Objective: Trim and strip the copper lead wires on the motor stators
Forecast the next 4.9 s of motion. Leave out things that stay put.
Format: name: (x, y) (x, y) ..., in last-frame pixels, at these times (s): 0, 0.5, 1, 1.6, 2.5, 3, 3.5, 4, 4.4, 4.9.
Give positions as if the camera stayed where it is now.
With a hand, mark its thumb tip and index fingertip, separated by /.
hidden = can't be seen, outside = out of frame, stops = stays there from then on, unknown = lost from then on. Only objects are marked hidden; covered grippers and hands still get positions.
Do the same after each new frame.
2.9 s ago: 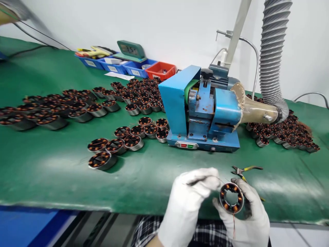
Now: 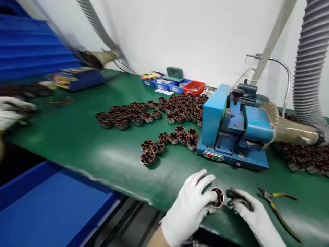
copper-wound motor stator: (216, 198) (227, 206) (228, 206) (228, 209) (227, 210) (228, 210) (235, 226) (234, 216) stops
left hand: (207, 204)/(214, 198) (230, 220)/(225, 183) (234, 216)/(229, 190) (237, 224)/(230, 190) (235, 225)/(231, 200) (236, 224)/(231, 199) outside/(236, 186) (233, 218)/(239, 195) (233, 215)/(237, 218) (234, 214)/(236, 214)
right hand: (230, 209)/(228, 195) (233, 192)/(234, 196) (248, 194)/(249, 184) (230, 204)/(227, 200) (264, 187)/(262, 187) (241, 215)/(239, 223) (247, 227)/(235, 200) (235, 219)/(231, 210) (240, 209)/(247, 223) (243, 218)/(235, 214)

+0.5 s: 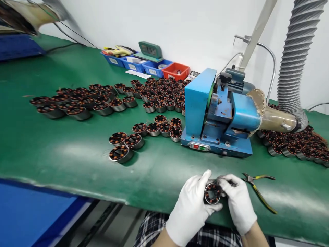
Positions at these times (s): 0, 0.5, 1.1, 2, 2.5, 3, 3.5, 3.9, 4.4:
copper-wound motor stator: (212, 193) (214, 193) (213, 197) (213, 197) (213, 197) (220, 212) (219, 201) stops
left hand: (215, 205)/(211, 173) (219, 202)/(214, 179) (221, 209)/(215, 179) (220, 210)/(217, 188) (220, 209)/(216, 187) (236, 233)/(222, 175) (218, 205)/(224, 183) (218, 202)/(222, 204) (219, 201)/(221, 200)
right hand: (219, 180)/(220, 184) (233, 181)/(233, 171) (215, 192)/(212, 189) (247, 172)/(246, 173) (226, 200)/(223, 208) (231, 210)/(221, 188) (220, 204)/(217, 197) (225, 195)/(231, 207) (227, 203)/(220, 200)

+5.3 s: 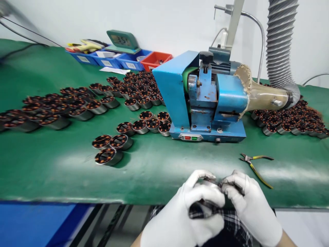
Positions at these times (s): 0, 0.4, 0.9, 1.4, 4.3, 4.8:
copper-wound motor stator: (207, 198) (208, 191) (209, 186) (207, 187) (212, 175) (229, 200)
right hand: (227, 185)/(224, 194) (228, 187)/(223, 195) (226, 184)/(221, 188) (252, 174)/(242, 175) (252, 174)/(250, 159) (246, 183)/(245, 185)

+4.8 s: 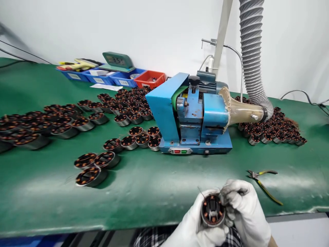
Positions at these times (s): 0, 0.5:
copper-wound motor stator: (213, 211) (218, 223)
right hand: (227, 193)/(228, 195) (235, 184)/(233, 186)

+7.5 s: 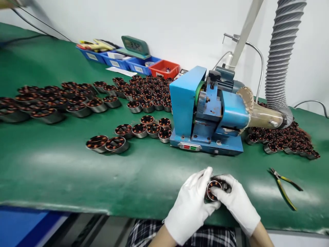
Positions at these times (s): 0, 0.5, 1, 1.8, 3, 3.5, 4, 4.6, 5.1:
copper-wound motor stator: (214, 190) (213, 194) (213, 194) (213, 195) (214, 195) (214, 196) (214, 198) (215, 200) (213, 196)
left hand: (211, 203)/(211, 170) (212, 204)/(213, 174) (219, 207)/(215, 175) (221, 206)/(218, 186) (234, 226)/(224, 176) (221, 201)/(223, 181) (227, 220)/(223, 177) (219, 200)/(222, 201) (218, 205)/(219, 183)
right hand: (213, 189)/(212, 182) (229, 181)/(228, 178) (226, 178)/(225, 180) (225, 185)/(223, 187) (219, 197)/(217, 201) (247, 177)/(249, 182) (222, 204)/(214, 199) (237, 190)/(240, 200) (227, 198)/(220, 191)

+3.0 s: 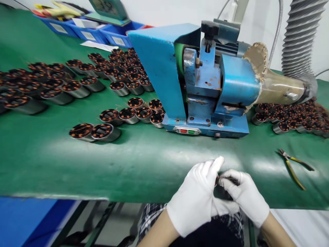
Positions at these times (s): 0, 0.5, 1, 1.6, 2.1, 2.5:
copper-wound motor stator: (215, 181) (215, 182) (215, 183) (216, 185) (213, 182) (219, 187)
left hand: (237, 210)/(225, 162) (222, 186)/(224, 166) (229, 203)/(224, 163) (221, 185)/(224, 185) (219, 189)/(220, 168) (222, 193)/(225, 179)
right hand: (220, 181)/(219, 185) (252, 161)/(253, 166) (224, 188)/(215, 182) (240, 173)/(243, 183) (229, 182)/(222, 176) (236, 181)/(228, 187)

